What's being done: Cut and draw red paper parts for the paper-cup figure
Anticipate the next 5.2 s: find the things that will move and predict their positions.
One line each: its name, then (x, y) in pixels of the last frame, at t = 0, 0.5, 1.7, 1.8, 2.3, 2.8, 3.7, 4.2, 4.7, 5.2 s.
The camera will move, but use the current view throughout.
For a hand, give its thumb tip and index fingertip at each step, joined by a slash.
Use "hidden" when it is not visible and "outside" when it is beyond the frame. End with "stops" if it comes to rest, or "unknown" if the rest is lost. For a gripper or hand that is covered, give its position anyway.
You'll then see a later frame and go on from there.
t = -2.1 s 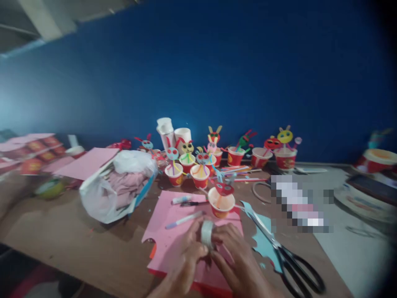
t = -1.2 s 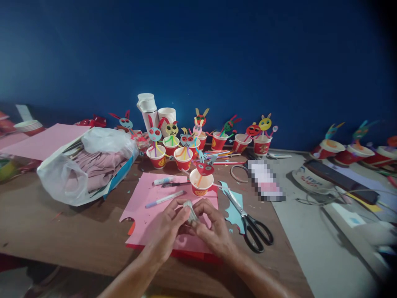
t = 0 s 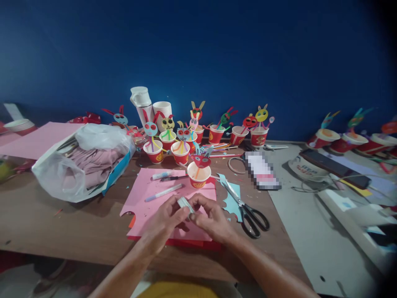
roll of clear tape: (186, 207) (186, 207) (185, 207) (187, 207) (183, 210) (182, 213) (187, 209) (191, 214) (186, 209) (186, 218)
left hand: (188, 205)/(191, 203) (180, 195)/(193, 207) (182, 201)/(191, 212) (183, 202)/(189, 216) (175, 203)/(185, 207) (174, 200)/(190, 193) (178, 202)/(188, 192) (184, 207)/(191, 192) (179, 200)/(194, 199) (183, 212)/(189, 196)
right hand: (194, 216)/(191, 213) (193, 219)/(189, 211) (188, 219)/(183, 197) (188, 218)/(184, 199) (187, 222)/(181, 209) (191, 225)/(186, 219) (192, 220)/(185, 215) (192, 223)/(194, 224) (193, 221)/(183, 215) (186, 233)/(182, 227)

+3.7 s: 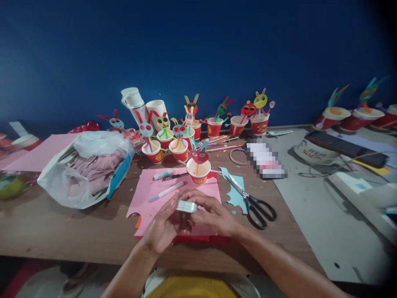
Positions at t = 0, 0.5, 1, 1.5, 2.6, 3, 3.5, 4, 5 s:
roll of clear tape: (187, 207) (191, 212) (185, 207) (187, 215) (184, 218) (187, 217) (186, 211) (178, 208) (180, 215)
left hand: (177, 200)/(188, 190) (183, 206)/(191, 189) (178, 199)/(193, 196) (183, 210)/(189, 194) (176, 201)/(194, 199) (180, 203)/(195, 198) (179, 198)/(193, 203) (175, 193)/(190, 206) (175, 207)/(185, 200)
right hand: (191, 218)/(185, 213) (192, 220)/(195, 221) (192, 219)/(183, 214) (187, 230)/(182, 225) (195, 226)/(185, 225) (194, 221)/(193, 225) (193, 220)/(188, 220) (187, 225)/(180, 211) (185, 223)/(184, 220)

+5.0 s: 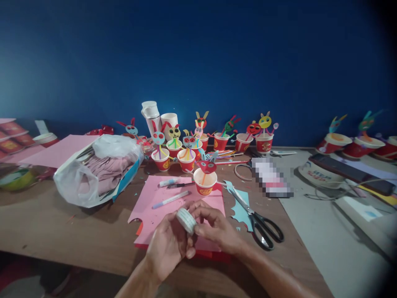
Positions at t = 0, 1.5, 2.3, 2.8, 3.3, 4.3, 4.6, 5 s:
roll of clear tape: (186, 221) (192, 219) (193, 218) (190, 221) (192, 217) (193, 230) (194, 229) (197, 233)
left hand: (182, 213)/(192, 207) (184, 211)/(192, 207) (186, 208)/(197, 219) (185, 207)/(195, 221) (183, 211)/(192, 210) (190, 231)/(195, 230) (184, 234)/(199, 229) (192, 234)/(196, 233)
right hand: (193, 228)/(191, 226) (197, 228)/(199, 224) (196, 225)/(196, 223) (198, 227)/(195, 225) (194, 226)/(190, 215) (190, 239)/(187, 236) (191, 239)/(188, 225) (190, 241)/(189, 232)

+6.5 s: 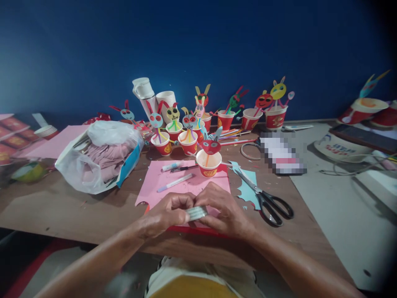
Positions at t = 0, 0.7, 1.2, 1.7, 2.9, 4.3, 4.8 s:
roll of clear tape: (196, 214) (196, 217) (195, 217) (192, 190) (192, 188) (194, 193) (189, 189)
left hand: (191, 221)/(192, 219) (190, 220)/(190, 223) (188, 219)/(191, 224) (193, 200)/(191, 201) (197, 194)/(194, 197) (202, 197)/(196, 202) (193, 194)/(191, 197)
right hand: (195, 218)/(196, 213) (195, 219)/(196, 216) (195, 218)/(195, 215) (202, 204)/(200, 184) (210, 186)/(208, 193) (208, 190)/(208, 197) (207, 188)/(200, 187)

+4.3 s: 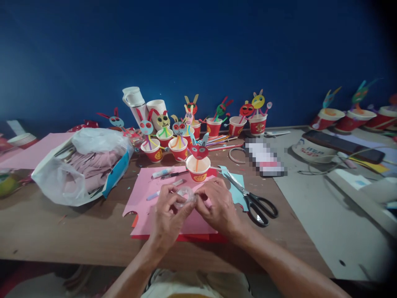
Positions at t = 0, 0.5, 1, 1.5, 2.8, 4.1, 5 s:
roll of clear tape: (184, 198) (179, 194) (182, 196) (185, 200) (157, 263) (158, 253) (158, 231)
left hand: (192, 201)/(186, 207) (183, 199)/(181, 202) (190, 202)/(185, 202) (176, 194)/(183, 207) (153, 287)/(181, 248) (170, 255)/(183, 242) (159, 233)/(168, 216)
right hand: (198, 194)/(197, 201) (196, 192)/(189, 191) (198, 194)/(196, 201) (197, 196)/(200, 200) (191, 244)/(192, 247) (199, 234)/(194, 238) (247, 189)/(245, 193)

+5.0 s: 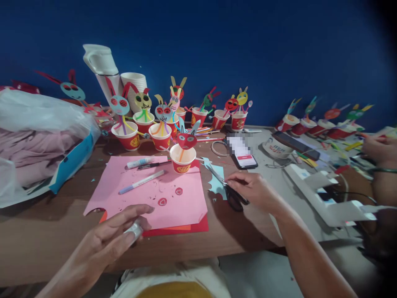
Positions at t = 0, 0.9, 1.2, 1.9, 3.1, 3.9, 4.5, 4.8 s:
roll of clear tape: (134, 231) (124, 235) (129, 230) (143, 229) (146, 235) (135, 225) (130, 245) (135, 254)
black-handled scissors: (228, 190) hidden hidden (201, 241) (200, 241) (234, 196) (235, 200) (235, 200)
small piece of clear tape: hidden hidden hidden hidden hidden hidden (165, 209) (174, 214)
left hand: (136, 233)/(146, 212) (134, 220)/(141, 202) (137, 215)/(142, 197) (151, 221)/(157, 199) (156, 228)/(163, 203) (146, 212)/(157, 187) (141, 239)/(165, 210) (142, 248)/(174, 218)

